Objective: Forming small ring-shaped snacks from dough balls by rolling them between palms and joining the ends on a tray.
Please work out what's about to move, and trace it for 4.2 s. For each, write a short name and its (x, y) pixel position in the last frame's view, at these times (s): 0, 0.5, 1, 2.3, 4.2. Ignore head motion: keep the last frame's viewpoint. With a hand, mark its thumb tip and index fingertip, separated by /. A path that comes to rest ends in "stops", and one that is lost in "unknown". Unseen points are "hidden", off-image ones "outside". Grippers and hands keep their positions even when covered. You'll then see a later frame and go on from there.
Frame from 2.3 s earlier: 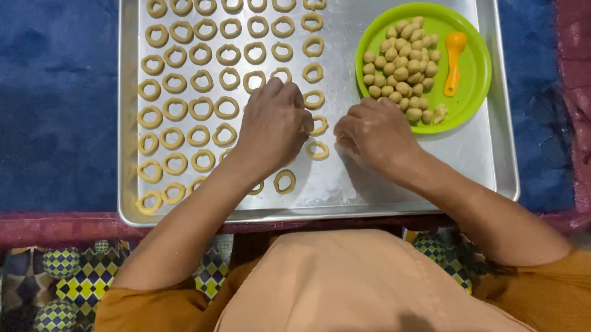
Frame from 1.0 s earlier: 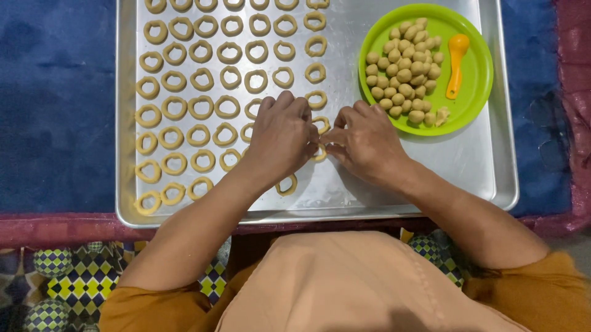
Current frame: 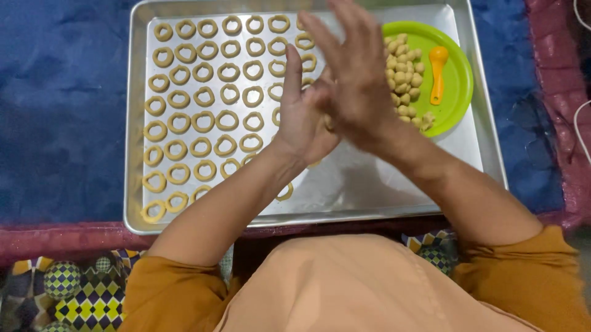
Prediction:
left hand: (293, 49)/(363, 40) (268, 77)/(325, 56) (280, 80)/(346, 57) (282, 79)/(346, 57) (283, 64)/(346, 44)
right hand: (304, 105)/(294, 36) (278, 182)/(269, 96) (308, 109)/(314, 28) (326, 101)/(329, 20) (298, 111)/(303, 25)

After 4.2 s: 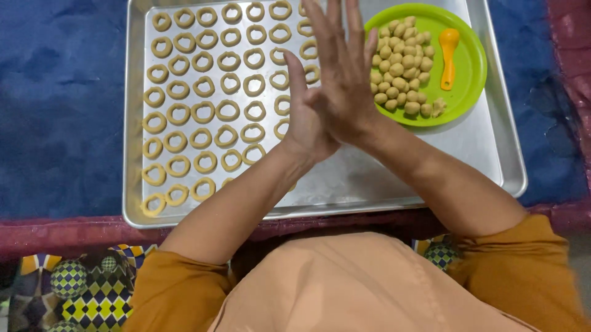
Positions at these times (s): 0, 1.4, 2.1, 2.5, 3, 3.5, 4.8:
small dough piece: hidden hidden (315, 78) (321, 137) (322, 152) (322, 149) (313, 162)
left hand: (285, 57)/(349, 34) (277, 56)/(320, 27) (270, 34)/(335, 32) (314, 153)/(319, 137) (301, 145)/(309, 141) (312, 145)/(304, 142) (317, 65)/(305, 34)
right hand: (299, 104)/(303, 15) (302, 91)/(309, 11) (334, 98)/(339, 90) (341, 146)/(340, 143) (349, 144)/(348, 140) (328, 149)/(337, 147) (394, 59)/(387, 54)

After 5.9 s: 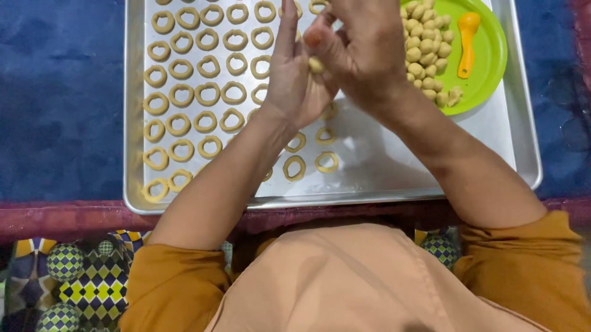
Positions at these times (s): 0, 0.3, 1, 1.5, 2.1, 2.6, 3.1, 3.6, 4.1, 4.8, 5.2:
small dough piece: (316, 65) hidden hidden hidden (340, 63) hidden hidden hidden hidden hidden hidden
left hand: (290, 7)/(355, 11) (320, 39)/(351, 4) (281, 36)/(317, 6) (274, 36)/(331, 19) (284, 31)/(376, 15) (277, 31)/(322, 5) (283, 31)/(360, 13) (279, 36)/(367, 29) (279, 36)/(369, 34) (263, 31)/(294, 19) (266, 29)/(327, 11)
right hand: (305, 44)/outside (294, 60)/(306, 0) (284, 137)/(275, 39) (287, 102)/(291, 13) (343, 10)/outside (288, 89)/(290, 1) (298, 59)/outside (311, 46)/outside (306, 58)/outside (277, 129)/(274, 35) (279, 124)/(274, 31)

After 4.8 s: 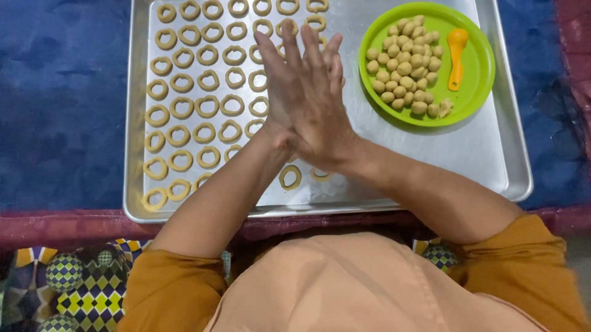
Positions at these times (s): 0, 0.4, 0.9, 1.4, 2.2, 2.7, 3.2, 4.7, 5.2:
small dough piece: hidden hidden (320, 85) (311, 50) (353, 8) (354, 5) (350, 4) (343, 3) (348, 15)
left hand: (260, 45)/(289, 33) (262, 43)/(321, 26) (259, 42)/(347, 21) (298, 21)/(337, 35) outside outside outside outside outside
right hand: (274, 138)/(270, 49) (275, 134)/(270, 45) (336, 23)/outside (341, 47)/(340, 38) (367, 3)/outside outside outside outside (389, 13)/(387, 9)

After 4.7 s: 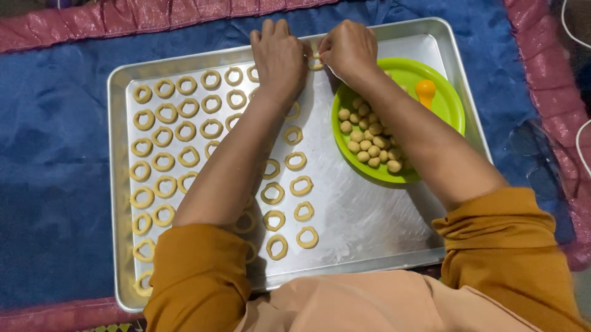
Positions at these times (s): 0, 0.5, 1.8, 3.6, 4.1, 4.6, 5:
small dough piece: (316, 61) (317, 76) stops
left hand: (303, 46)/(303, 46) (270, 42)/(271, 24) (312, 136)/(329, 110) (267, 124)/(345, 130) (269, 127)/(345, 122) (256, 124)/(311, 110) (269, 129)/(346, 130)
right hand: (329, 53)/(325, 51) (359, 62)/(358, 59) (287, 138)/(284, 83) (295, 136)/(301, 62) (284, 164)/(291, 86) (265, 228)/(256, 142) (295, 139)/(287, 79)

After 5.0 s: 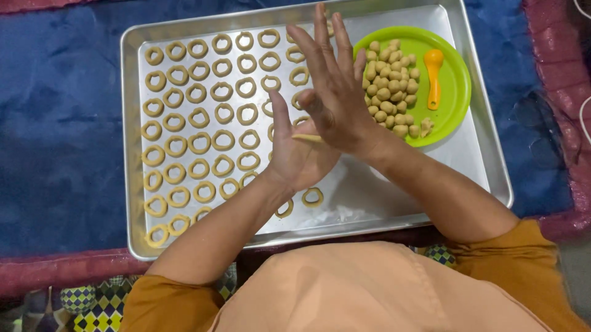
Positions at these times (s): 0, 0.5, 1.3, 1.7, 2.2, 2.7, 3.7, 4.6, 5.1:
small dough piece: (309, 138) hidden hidden (288, 138) (303, 111) (321, 41) (330, 57) (327, 51) (325, 47)
left hand: (269, 92)/(354, 95) (264, 94)/(302, 61) (245, 89)/(314, 69) (249, 88)/(324, 76) (239, 79)/(321, 61) (314, 58)/(314, 52) (306, 53)/(317, 47) (320, 45)/(313, 44) (318, 43)/(316, 42)
right hand: (298, 103)/(290, 33) (266, 165)/(263, 72) (266, 169)/(262, 83) (264, 167)/(263, 81) (314, 128)/(320, 109) (341, 38)/(342, 34) (340, 53)/(335, 48) (329, 50)/(330, 47) (345, 32)/(343, 26)

